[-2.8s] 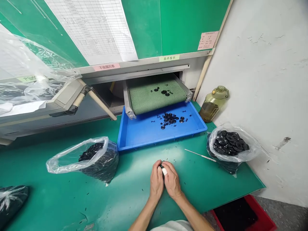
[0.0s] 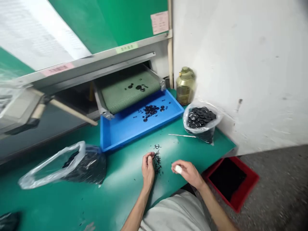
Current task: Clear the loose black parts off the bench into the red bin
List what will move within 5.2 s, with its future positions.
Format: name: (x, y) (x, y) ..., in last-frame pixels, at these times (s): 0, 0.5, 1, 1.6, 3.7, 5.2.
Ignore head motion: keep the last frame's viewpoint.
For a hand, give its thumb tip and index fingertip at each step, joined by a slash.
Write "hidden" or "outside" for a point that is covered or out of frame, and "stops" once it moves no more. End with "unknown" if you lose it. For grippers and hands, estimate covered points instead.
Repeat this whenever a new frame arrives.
bunch of small black plastic scraps: (157, 162) (157, 162) (157, 162) (157, 162) (164, 212) hidden
left hand: (149, 156)/(152, 153) (132, 188)/(136, 186) (130, 189)/(137, 189) (164, 204)/(169, 200) (160, 202)/(159, 202) (160, 205)/(157, 201)
right hand: (176, 168)/(173, 168) (160, 140)/(158, 138) (160, 140)/(159, 138) (158, 140)/(157, 139) (154, 170)/(151, 174) (145, 211)/(143, 218)

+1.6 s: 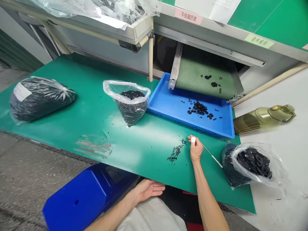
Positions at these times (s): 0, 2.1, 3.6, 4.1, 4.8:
bunch of small black plastic scraps: (176, 153) (154, 184) hidden (154, 184) (154, 185)
left hand: (159, 182)/(164, 183) (155, 176)/(155, 176) (153, 178)/(153, 174) stops
right hand: (193, 137)/(190, 134) (175, 156)/(171, 156) (151, 175)/(146, 178) (182, 166)/(177, 165) (159, 170)/(156, 171)

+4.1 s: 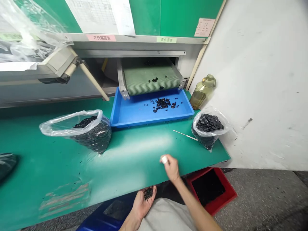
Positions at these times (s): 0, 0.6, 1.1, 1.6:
bunch of small black plastic scraps: (148, 193) (148, 193) (155, 194) (213, 198)
left hand: (149, 187)/(148, 185) (148, 187)/(147, 184) (160, 189)/(159, 187) (216, 192)/(219, 194)
right hand: (164, 161)/(161, 162) (146, 177)/(143, 180) (175, 155)/(171, 153) (173, 152)/(172, 149)

